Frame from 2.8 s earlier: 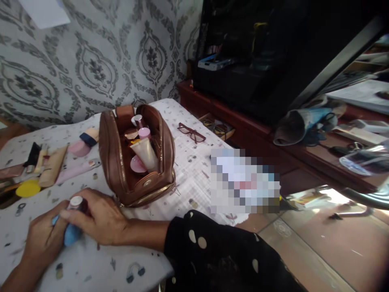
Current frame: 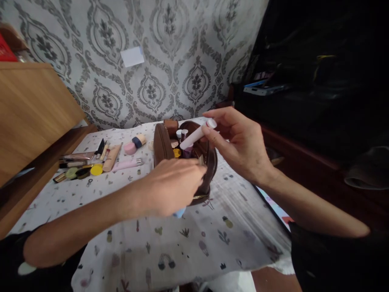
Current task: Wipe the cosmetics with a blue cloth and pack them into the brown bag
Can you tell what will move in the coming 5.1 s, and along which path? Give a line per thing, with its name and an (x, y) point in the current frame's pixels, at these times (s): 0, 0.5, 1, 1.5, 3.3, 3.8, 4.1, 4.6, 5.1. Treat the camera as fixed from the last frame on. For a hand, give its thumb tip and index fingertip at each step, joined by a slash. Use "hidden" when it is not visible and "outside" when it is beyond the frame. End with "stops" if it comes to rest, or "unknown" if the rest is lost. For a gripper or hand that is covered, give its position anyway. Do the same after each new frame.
blue cloth: (180, 213) hidden hidden hidden hidden hidden (196, 179) (146, 199) (128, 197)
slim white tube: (197, 135) (186, 158) (187, 158) (186, 155) hidden (193, 167) (192, 164) stops
wide beige tube: (199, 161) (200, 172) hidden hidden hidden hidden (202, 172) (200, 170) (199, 167)
left hand: (201, 178)/(203, 181) (201, 214)/(210, 184) (207, 187)/(210, 173) (199, 181)/(209, 171) unknown
right hand: (200, 127)/(201, 120) (179, 154)/(182, 157) (180, 153)/(185, 159) (181, 150)/(187, 152) unknown

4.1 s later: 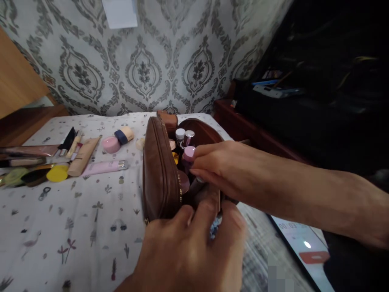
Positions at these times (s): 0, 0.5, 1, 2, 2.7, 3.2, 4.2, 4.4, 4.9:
blue cloth: (215, 226) (125, 268) (100, 224) (90, 217) (91, 208) (104, 164) (112, 160) (90, 193) (50, 218)
beige jar with navy lid: (124, 135) (124, 135) (124, 135) (124, 135) (124, 135) (124, 135) (116, 132) (100, 163) (94, 201)
wide beige tube: (211, 197) (209, 193) (207, 189) stops
left hand: (220, 229)/(234, 208) (128, 229)/(142, 223) (97, 199)/(102, 194) (90, 199)/(98, 199) (91, 195)/(97, 190) (98, 147)/(100, 147) (117, 142)/(111, 128) (99, 177)/(100, 156) (64, 200)/(74, 189)
right hand: (193, 174)/(207, 188) (204, 201)/(194, 196) outside (93, 229)/(95, 232) (61, 256)/(82, 243) (68, 252)/(85, 245) (78, 241)/(88, 239) (93, 220)/(90, 204) (101, 216)/(94, 190)

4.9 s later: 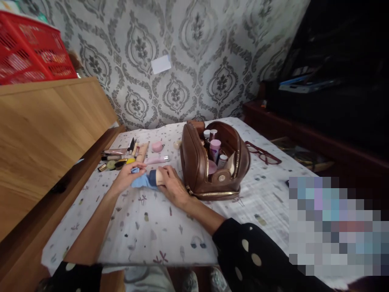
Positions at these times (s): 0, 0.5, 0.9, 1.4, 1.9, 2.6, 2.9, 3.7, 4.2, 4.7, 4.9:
blue cloth: (140, 179) (151, 177) (146, 174) (148, 179) (149, 183) (148, 184) (147, 184) (145, 176) (148, 195) (155, 197) (168, 187)
beige jar with navy lid: (156, 177) (159, 176) (155, 177) (157, 178) (159, 179) (158, 180) (158, 180) (156, 183) (154, 184) (167, 186) (189, 173)
left hand: (146, 170)/(147, 167) (156, 174)/(162, 170) (150, 169)/(155, 166) (153, 175)/(156, 165) (156, 178)/(158, 169) (156, 179)/(157, 172) (156, 181)/(157, 171) (148, 170)/(154, 168) (149, 169)/(154, 173) (157, 173)/(162, 173) (169, 174)/(177, 165)
right hand: (161, 185)/(157, 169) (158, 184)/(161, 171) (157, 186)/(156, 171) (156, 187)/(156, 171) (158, 188)/(157, 173) (152, 191)/(157, 177) (151, 191)/(157, 178) (149, 195)/(152, 174) (147, 194)/(151, 171) (160, 197)/(159, 171) (180, 186)/(184, 156)

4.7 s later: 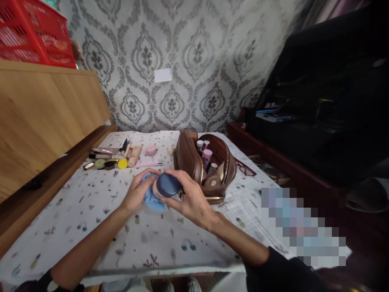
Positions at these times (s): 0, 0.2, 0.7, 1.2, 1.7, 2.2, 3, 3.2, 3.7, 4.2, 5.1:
blue cloth: (152, 197) (168, 188) (192, 177) (186, 180) (187, 180) (188, 180) (189, 180) (189, 181) (186, 180) (165, 177) (144, 173)
beige jar with navy lid: (167, 187) (191, 175) (228, 147) (203, 139) (193, 143) (192, 141) hidden hidden hidden (197, 142) (197, 142)
left hand: (157, 174)/(160, 174) (170, 174)/(178, 167) (183, 176)/(202, 167) (181, 177)/(200, 165) (183, 177)/(202, 164) (183, 177)/(203, 164) (184, 178)/(203, 164) (184, 178)/(204, 164) (184, 178)/(200, 166) unknown
right hand: (161, 196)/(162, 171) (183, 186)/(188, 159) (220, 151)/(229, 136) (198, 145)/(201, 133) (195, 148)/(190, 137) (199, 143)/(194, 138) (197, 144)/(195, 138) (197, 143)/(195, 139) (193, 131)/(192, 132) (167, 198)/(161, 194) (148, 186)/(144, 181)

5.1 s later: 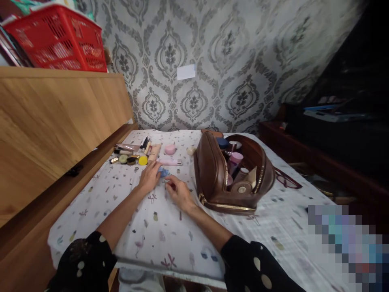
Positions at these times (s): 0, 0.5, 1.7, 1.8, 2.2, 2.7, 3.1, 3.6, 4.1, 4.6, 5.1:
blue cloth: (163, 172) (159, 169) (173, 151) (173, 152) (172, 150) (172, 151) (176, 152) (183, 153) (190, 154) (174, 167) (171, 173)
small cream-yellow jar: (191, 150) (191, 150) (191, 150) (191, 150) (191, 150) (191, 150) (191, 150) (193, 150) (186, 160) (176, 173) (173, 175)
left hand: (158, 171)/(164, 166) (154, 166)/(158, 160) (173, 151)/(174, 144) (174, 152)/(173, 145) (174, 152)/(172, 145) (173, 151)/(171, 148) (173, 149)/(175, 147) (188, 155)/(198, 149) (189, 156)/(193, 151) (178, 165)/(175, 162) (173, 169)/(172, 171)
right hand: (167, 185)/(163, 180) (167, 186)/(162, 183) (166, 187)/(161, 185) (166, 187)/(161, 185) (167, 188)/(162, 185) (168, 187)/(161, 185) (167, 187)/(162, 186) (170, 188)/(163, 186) (170, 187)/(164, 186) (174, 179)/(174, 171) (171, 178)/(170, 171)

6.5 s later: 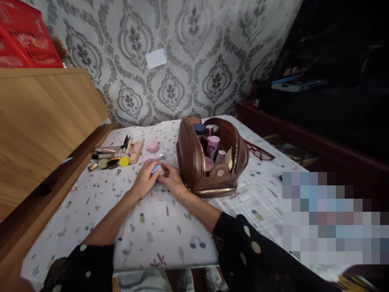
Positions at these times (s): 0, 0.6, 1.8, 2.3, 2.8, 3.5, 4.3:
blue cloth: (156, 170) (153, 176) (148, 178) (144, 169) (156, 166) (178, 161) (178, 163)
small cream-yellow jar: (161, 172) (160, 173) (153, 173) (151, 171) (164, 165) (216, 129) hidden
left hand: (158, 166)/(161, 167) (159, 167)/(155, 173) (153, 161)/(150, 167) (146, 154)/(147, 160) unknown
right hand: (153, 175)/(156, 167) (155, 178)/(157, 163) (148, 176)/(154, 164) (148, 179)/(148, 165) (163, 173)/(163, 158) (214, 130)/(217, 124) (203, 152)/(198, 149)

